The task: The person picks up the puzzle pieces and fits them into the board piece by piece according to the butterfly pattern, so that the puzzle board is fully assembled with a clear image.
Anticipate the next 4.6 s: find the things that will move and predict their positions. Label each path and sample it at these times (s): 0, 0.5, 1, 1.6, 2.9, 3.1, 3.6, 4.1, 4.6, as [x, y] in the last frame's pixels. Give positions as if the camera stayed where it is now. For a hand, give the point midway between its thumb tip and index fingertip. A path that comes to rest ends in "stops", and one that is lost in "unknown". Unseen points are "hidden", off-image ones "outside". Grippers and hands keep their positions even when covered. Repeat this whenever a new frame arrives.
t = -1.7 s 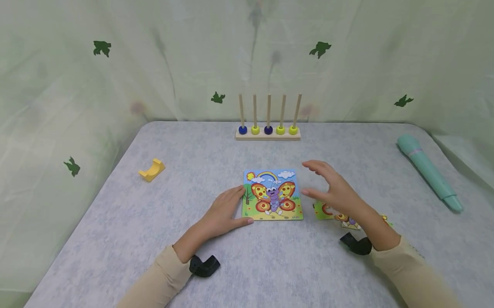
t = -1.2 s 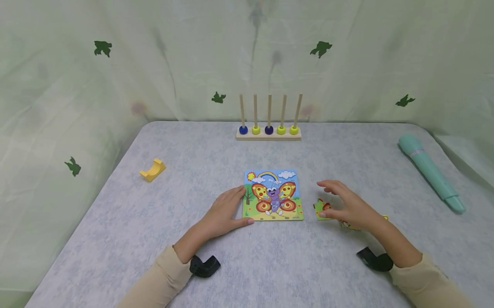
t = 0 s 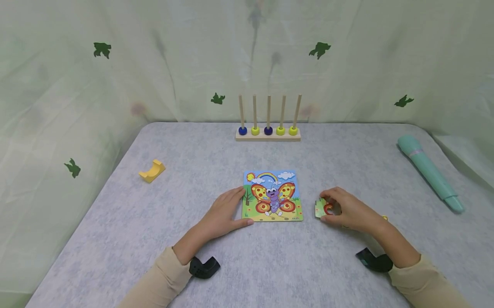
green puzzle piece with grass and wing: [324, 208] [303, 203] [265, 207] [258, 207] stops
right hand: [312, 208] [292, 202] [254, 204] [246, 204] [269, 195] [294, 194] [330, 208] [334, 217] [335, 218]

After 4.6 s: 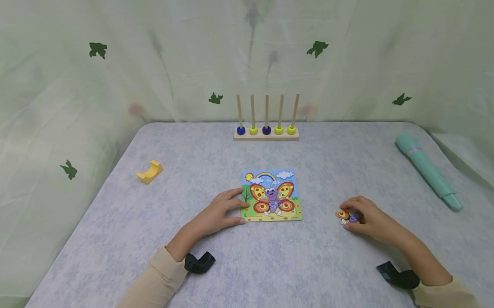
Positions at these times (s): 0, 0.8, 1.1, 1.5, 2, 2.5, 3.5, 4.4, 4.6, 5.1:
puzzle piece with purple butterfly body: [349, 216] [325, 206] [289, 205] [274, 208] stops
puzzle piece with red-orange wing: [382, 224] [382, 224] [382, 224] [382, 224] [382, 224] [382, 224] [382, 224] [380, 224] [380, 225] [367, 216]
right hand: [334, 218] [310, 206] [276, 206] [261, 209] [256, 210] [260, 207] [355, 208] [370, 222] [368, 223] [356, 216]

